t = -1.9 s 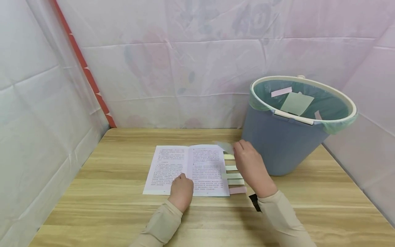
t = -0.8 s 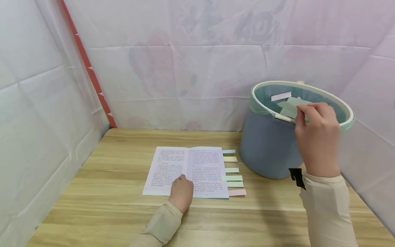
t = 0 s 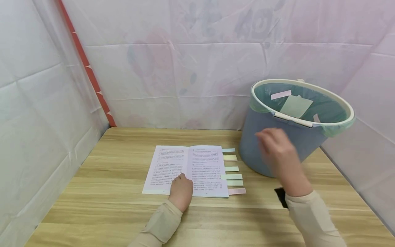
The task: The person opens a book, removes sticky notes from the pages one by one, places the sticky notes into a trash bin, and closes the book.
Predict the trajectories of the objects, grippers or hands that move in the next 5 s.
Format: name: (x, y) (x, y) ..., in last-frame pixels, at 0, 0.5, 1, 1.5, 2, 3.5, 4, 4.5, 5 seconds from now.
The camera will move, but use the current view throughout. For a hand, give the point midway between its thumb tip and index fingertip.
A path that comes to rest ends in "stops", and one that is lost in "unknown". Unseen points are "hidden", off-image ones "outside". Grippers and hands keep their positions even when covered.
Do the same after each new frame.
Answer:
left hand: (190, 189) (195, 192) (197, 192) (197, 192) (197, 191) (197, 192) (197, 192) (197, 192) (200, 186)
right hand: (268, 138) (240, 181) (236, 180) (236, 177) (242, 165) (295, 108) (235, 169) (230, 171) (232, 160)

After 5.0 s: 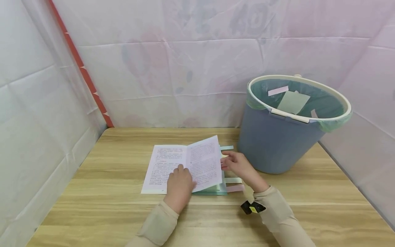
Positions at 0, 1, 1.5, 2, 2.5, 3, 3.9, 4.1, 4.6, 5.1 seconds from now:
yellow-green square sticky note: hidden (206, 181) (206, 181) (201, 178) (201, 174) (205, 171) (216, 164) (220, 155) (283, 104) (285, 109)
left hand: (198, 184) (198, 186) (193, 192) (194, 196) stops
right hand: (230, 158) (220, 184) (219, 186) (209, 189) (214, 184) (220, 176) (230, 166) (234, 157) (303, 115) (307, 109)

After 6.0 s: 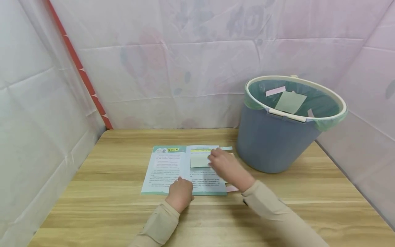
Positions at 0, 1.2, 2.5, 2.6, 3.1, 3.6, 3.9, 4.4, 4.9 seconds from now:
pale gray-green square sticky note: (200, 161) (201, 154) (210, 131) (208, 126) (259, 98) (274, 105) (273, 104) (282, 103) (279, 102)
right hand: (217, 163) (216, 155) (227, 138) (228, 136) (277, 110) (295, 103) (295, 105) (308, 105) (278, 117)

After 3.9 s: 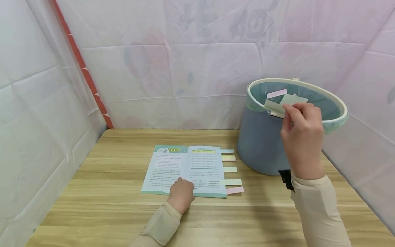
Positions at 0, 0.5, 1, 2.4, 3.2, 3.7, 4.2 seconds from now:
pale gray-green square sticky note: (275, 106) (284, 105) stops
light green sticky tab: (231, 182) (231, 182) (231, 182) (224, 181) (226, 176) (255, 122) (280, 104)
right hand: (297, 107) (309, 108) (280, 119) (236, 184) (238, 178) (276, 126) (298, 103)

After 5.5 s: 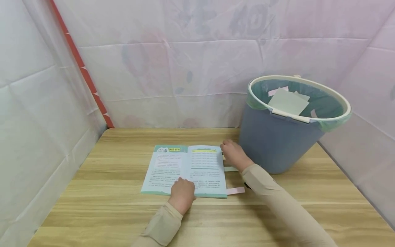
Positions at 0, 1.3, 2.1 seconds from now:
light blue sticky tab: (222, 150) (220, 140) hidden
right hand: (230, 152) (233, 142) (296, 100)

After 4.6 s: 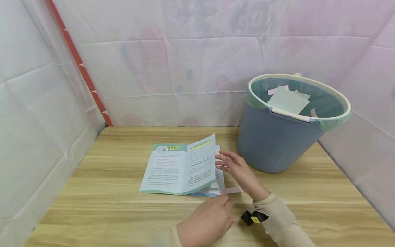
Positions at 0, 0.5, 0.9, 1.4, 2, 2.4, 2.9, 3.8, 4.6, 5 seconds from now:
pale gray-green square sticky note: hidden (207, 179) (207, 179) (203, 178) (205, 175) (207, 170) (211, 167) (271, 103) (289, 99) (290, 99)

